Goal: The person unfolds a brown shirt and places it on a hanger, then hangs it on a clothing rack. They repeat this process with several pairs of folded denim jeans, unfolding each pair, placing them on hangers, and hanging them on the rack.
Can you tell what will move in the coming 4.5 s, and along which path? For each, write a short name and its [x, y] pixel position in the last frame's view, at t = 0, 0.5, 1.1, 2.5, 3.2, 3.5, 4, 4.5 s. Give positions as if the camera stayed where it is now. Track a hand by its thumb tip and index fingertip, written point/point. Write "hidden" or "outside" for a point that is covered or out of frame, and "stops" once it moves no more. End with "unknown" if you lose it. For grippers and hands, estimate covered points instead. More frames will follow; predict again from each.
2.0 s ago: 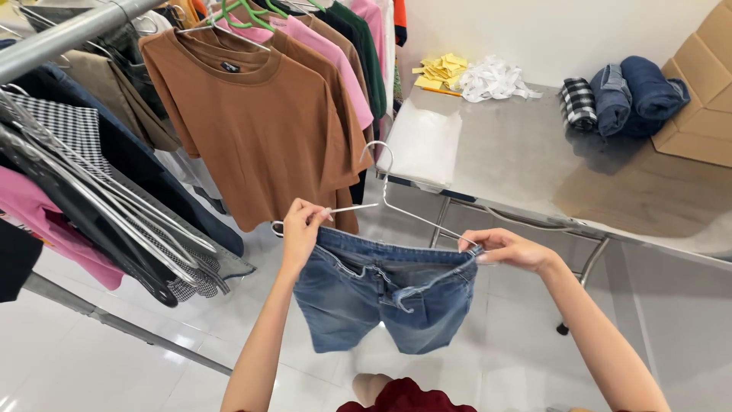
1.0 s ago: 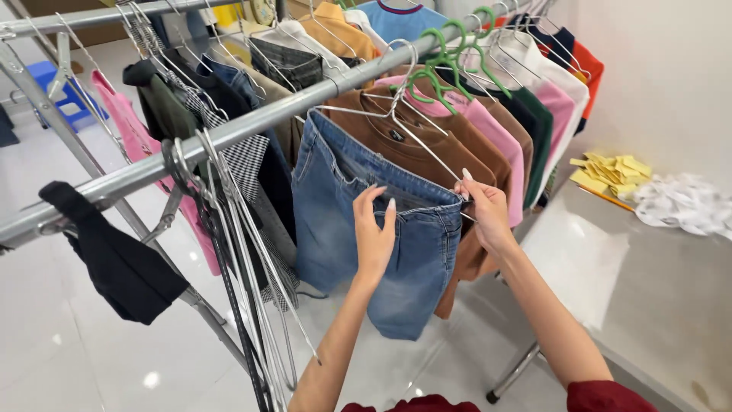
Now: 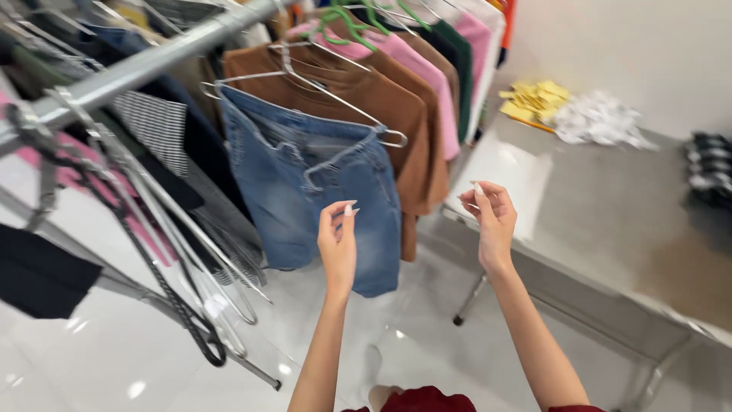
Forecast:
dark blue jeans: outside outside outside outside outside outside outside [707, 330]
left hand: [348, 209]/[350, 203] [437, 217]/[439, 215] [696, 218]/[695, 217] outside outside outside outside/[685, 257] [678, 286]/[641, 290]
right hand: [477, 190]/[476, 184] [661, 285]/[660, 274] outside outside outside outside outside [693, 323]/[659, 314]

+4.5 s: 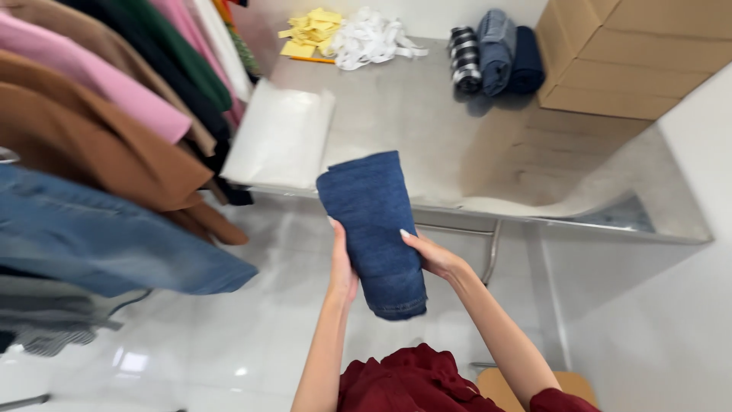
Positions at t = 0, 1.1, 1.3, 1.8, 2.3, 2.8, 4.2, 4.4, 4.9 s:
dark blue jeans: [375, 235] [204, 318] [194, 313] [168, 335] [152, 339] [122, 386] [151, 340] [158, 336] [153, 357]
left hand: [337, 206]/[353, 211] [164, 313]/[231, 277] [141, 305]/[211, 276] [125, 320]/[173, 292] [127, 329]/[175, 300] [96, 350]/[172, 301] [165, 310]/[212, 284] [164, 311]/[213, 280] [151, 311]/[185, 288]
right hand: [392, 225]/[395, 220] [259, 333]/[284, 292] [255, 342]/[275, 284] [268, 331]/[287, 268] [230, 358]/[273, 288] outside/[205, 327] [224, 402]/[252, 292] [220, 363]/[245, 299] outside/[234, 292]

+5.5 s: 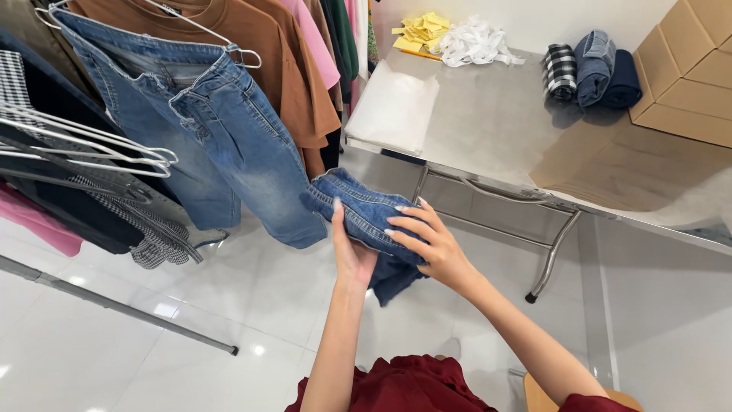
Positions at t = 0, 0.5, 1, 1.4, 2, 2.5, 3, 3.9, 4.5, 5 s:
dark blue jeans: [368, 223] [384, 224] [403, 251] [410, 254] [363, 266] [369, 255] [298, 279] [151, 271] [154, 253] [270, 256]
silver wire hanger: hidden hidden hidden hidden hidden hidden hidden outside [41, 19] [295, 112]
left hand: [336, 196]/[358, 196] [372, 206]/[373, 203] [378, 241]/[356, 201] [408, 214]/[392, 209] [412, 241]/[397, 243] [258, 237]/[263, 234] [147, 276]/[149, 271] [75, 232]/[78, 227] [81, 218]/[88, 222] [168, 210]/[166, 195]
right hand: [403, 240]/[387, 233] [412, 229]/[426, 198] [427, 228]/[438, 202] [434, 201]/[458, 177] [422, 224]/[430, 218] [459, 178]/[457, 172] [385, 176]/[374, 168] [174, 148]/[186, 173] [202, 128]/[211, 160] [385, 173]/[376, 206]

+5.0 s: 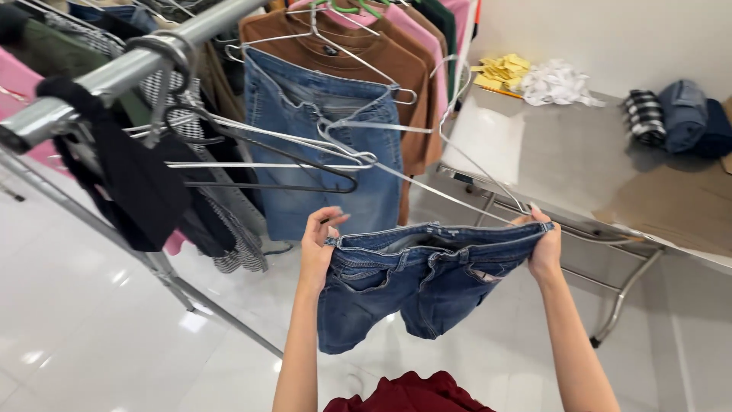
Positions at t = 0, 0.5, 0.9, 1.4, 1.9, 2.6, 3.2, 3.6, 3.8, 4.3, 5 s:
dark blue jeans: [423, 275] [460, 301] [461, 306] [455, 307] [453, 298] [460, 302] [454, 315] [464, 307] [473, 295] [432, 257] [312, 173]
silver wire hanger: [444, 143] [463, 217] [488, 219] [475, 212] [501, 218] [545, 247] [515, 265] [527, 254] [516, 230] [417, 152] [304, 59]
left hand: [339, 224]/[335, 209] [383, 233]/[319, 223] [397, 216]/[381, 210] [392, 207]/[376, 213] [390, 204]/[398, 209] [416, 237]/[415, 243] [399, 260]/[400, 254] [406, 255]/[414, 253] [426, 220]/[427, 221] [404, 152]/[380, 134] [359, 116]/[324, 99]
right hand: [534, 205]/[521, 236] [573, 266]/[595, 291] [589, 281]/[621, 303] [599, 290]/[618, 306] [604, 291]/[591, 284] [643, 289]/[629, 287] [591, 284]/[610, 299] [585, 279]/[615, 292] [572, 262]/[599, 279] [470, 185]/[488, 195] [363, 101]/[378, 110]

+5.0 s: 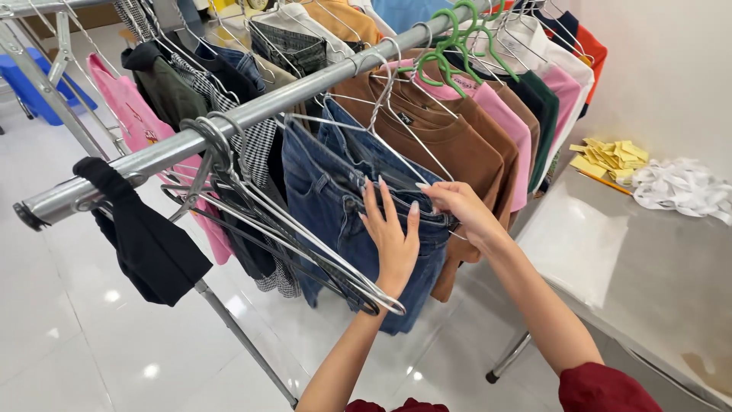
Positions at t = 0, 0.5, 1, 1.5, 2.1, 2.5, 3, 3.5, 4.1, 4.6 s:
dark blue jeans: [360, 229] [370, 236] [505, 314] stops
silver wire hanger: [371, 134] [360, 124] [374, 119] [374, 119] [374, 119] [374, 119] hidden hidden hidden hidden
left hand: [414, 206]/[381, 179] [405, 196]/[386, 170] [424, 158]/[390, 140] [424, 151]/[399, 130] [397, 207]/[387, 195] [447, 300]/[449, 292] outside outside outside outside
right hand: [423, 189]/[438, 204] [413, 179]/[408, 191] [444, 153]/[436, 136] [449, 148]/[444, 133] [504, 197]/[499, 184] [622, 355]/[616, 336] outside outside outside outside

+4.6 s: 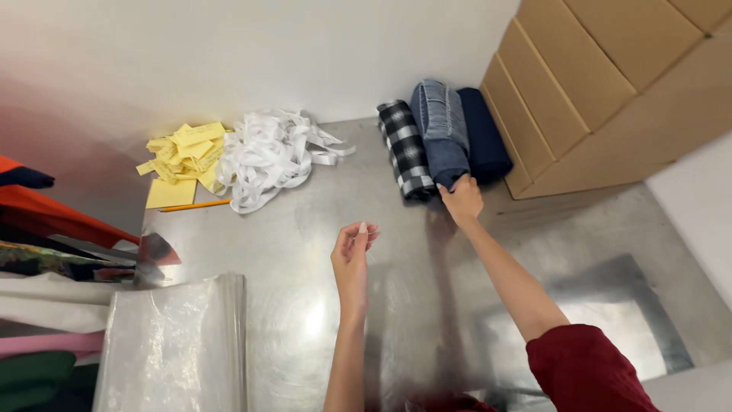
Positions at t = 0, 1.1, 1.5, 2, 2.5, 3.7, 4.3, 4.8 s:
gray-blue washed jeans: [441, 133] [442, 354] [443, 389] [446, 371] [435, 370] outside outside outside
left hand: [364, 226]/[372, 225] [461, 383]/[407, 352] [428, 374]/[400, 361] [468, 396]/[447, 362] [406, 399]/[369, 391] outside outside outside
right hand: [442, 188]/[453, 190] outside outside [498, 390]/[499, 378] [482, 356]/[509, 355] outside/[432, 405] outside outside

